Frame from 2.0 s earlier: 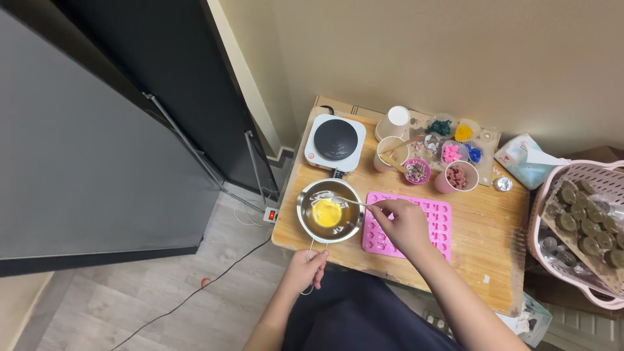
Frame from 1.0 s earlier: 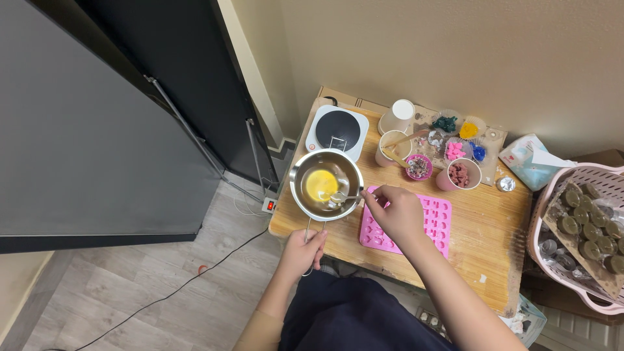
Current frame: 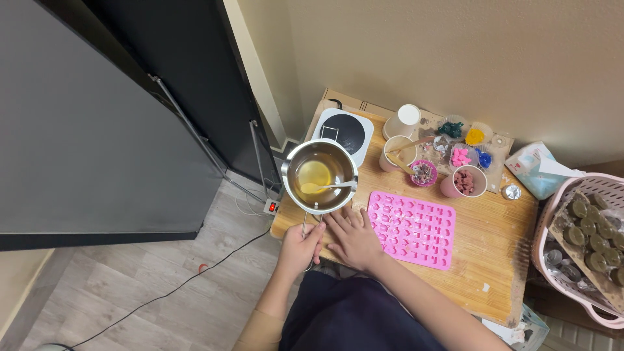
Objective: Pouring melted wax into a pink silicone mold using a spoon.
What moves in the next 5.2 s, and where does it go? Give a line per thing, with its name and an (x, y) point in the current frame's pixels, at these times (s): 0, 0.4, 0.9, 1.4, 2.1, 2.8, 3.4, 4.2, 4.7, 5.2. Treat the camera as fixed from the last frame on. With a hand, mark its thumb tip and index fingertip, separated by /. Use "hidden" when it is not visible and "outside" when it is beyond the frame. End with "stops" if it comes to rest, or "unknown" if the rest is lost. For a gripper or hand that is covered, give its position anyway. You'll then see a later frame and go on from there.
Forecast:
steel melting pot: (320, 176) (321, 176) (326, 178) (326, 179) (331, 181) (336, 188) (339, 197) (332, 202) (336, 216) (333, 218)
small white plastic spoon: (330, 186) (330, 186) (331, 189) (332, 189) (350, 189) (356, 209) (358, 219) (344, 195) (351, 197) (356, 196)
left hand: (322, 223)/(319, 243) (323, 223)/(318, 242) (326, 225)/(321, 244) (326, 225)/(321, 244) (330, 226)/(324, 245) (334, 234)/(328, 252) (338, 243)/(332, 261) (329, 244)/(326, 259) (332, 260)/(328, 274) (328, 257)/(325, 271)
right hand: (329, 245)/(327, 212) (347, 236)/(350, 211) (351, 189)/(350, 183) (354, 187)/(358, 183) (372, 187)/(373, 183) (374, 215)/(370, 206) (370, 224)/(365, 216) (359, 205)/(366, 204) (374, 204)/(376, 207) (378, 204)/(379, 206)

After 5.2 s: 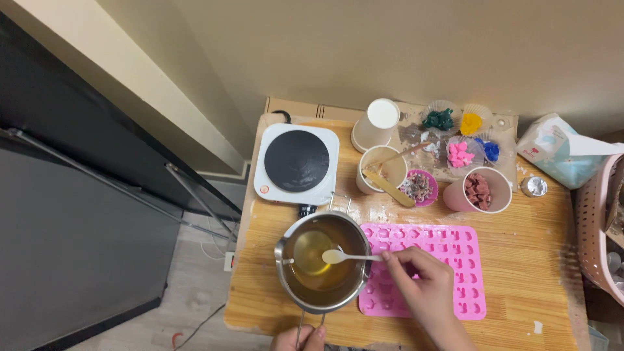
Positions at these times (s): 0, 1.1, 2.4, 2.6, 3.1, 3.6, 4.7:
small white plastic spoon: (353, 257) (357, 249) (406, 246) (408, 246) (405, 244) (399, 243) (397, 247)
left hand: (321, 323)/(317, 345) (323, 320)/(317, 343) (311, 323)/(305, 345) stops
right hand: (388, 256)/(389, 258) (390, 250)/(392, 254) (451, 248)/(447, 258) (449, 250)/(446, 259) (441, 249)/(440, 259) (430, 247)/(433, 258) (439, 260)/(443, 270)

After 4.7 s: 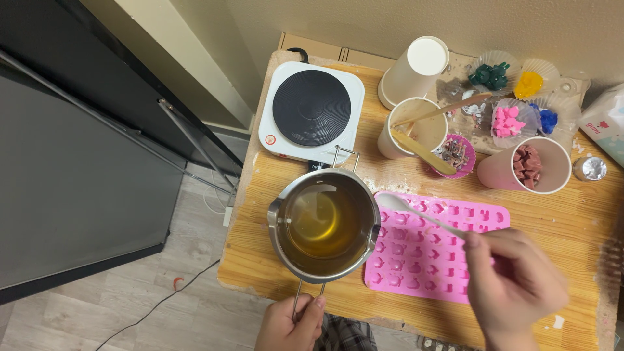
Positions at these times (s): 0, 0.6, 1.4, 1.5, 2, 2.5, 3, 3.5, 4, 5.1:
small white plastic spoon: (422, 215) (368, 221) (433, 213) (433, 213) (424, 210) (423, 209) (429, 210) (418, 227) (406, 230) (367, 227)
right hand: (474, 229)/(479, 240) (408, 225)/(412, 234) (489, 217)/(481, 234) (487, 217)/(482, 229) (465, 215)/(465, 227) (464, 213)/(464, 226) (472, 216)/(470, 232) (459, 235)/(459, 248) (433, 252)/(442, 252) (408, 229)/(408, 237)

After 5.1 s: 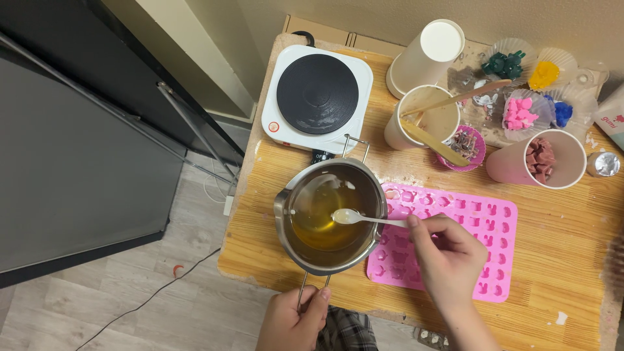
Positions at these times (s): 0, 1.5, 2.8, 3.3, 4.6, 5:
small white plastic spoon: (371, 219) (428, 222) (435, 220) (379, 219) (383, 225) (431, 238)
right hand: (413, 222)/(414, 230) (480, 229)/(476, 238) (490, 235)/(491, 246) (423, 230)/(430, 236) (437, 221)/(432, 231) (490, 242)/(483, 253)

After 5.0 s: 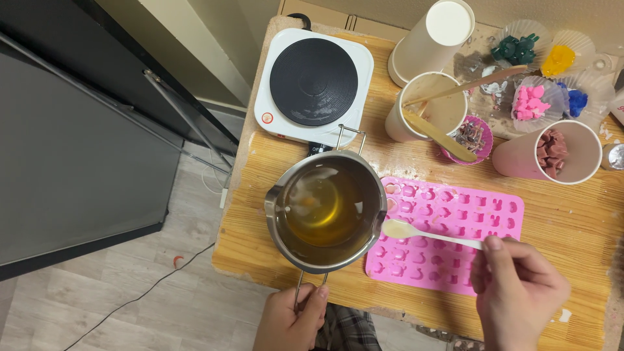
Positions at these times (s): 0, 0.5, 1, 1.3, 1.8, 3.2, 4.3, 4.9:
small white plastic spoon: (432, 236) (426, 232) (422, 233) (416, 234) (422, 234) (411, 236) (426, 233) (423, 249)
right hand: (493, 241)/(486, 252) (475, 242)/(471, 253) (466, 242)/(472, 258) (453, 251)/(463, 259) (460, 259)/(473, 261) (471, 243)/(465, 256) (472, 245)/(472, 263) (468, 265)/(472, 273)

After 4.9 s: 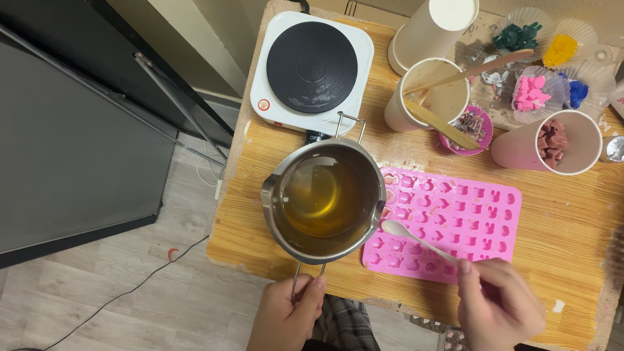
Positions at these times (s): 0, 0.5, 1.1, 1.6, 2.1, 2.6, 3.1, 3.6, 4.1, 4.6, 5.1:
small white plastic spoon: (421, 242) (421, 243) (385, 210) (372, 213) (382, 213) (406, 221) (425, 238) (419, 237) (413, 239) (412, 240) (407, 226)
right hand: (466, 258)/(471, 265) (461, 271)/(470, 270) (430, 221)/(436, 230) (422, 212)/(418, 222) (434, 213)/(430, 224) (464, 227)/(459, 238) (478, 246)/(475, 254) (466, 248)/(465, 263) (452, 251)/(461, 267) (441, 267)/(454, 270) (459, 243)/(464, 250)

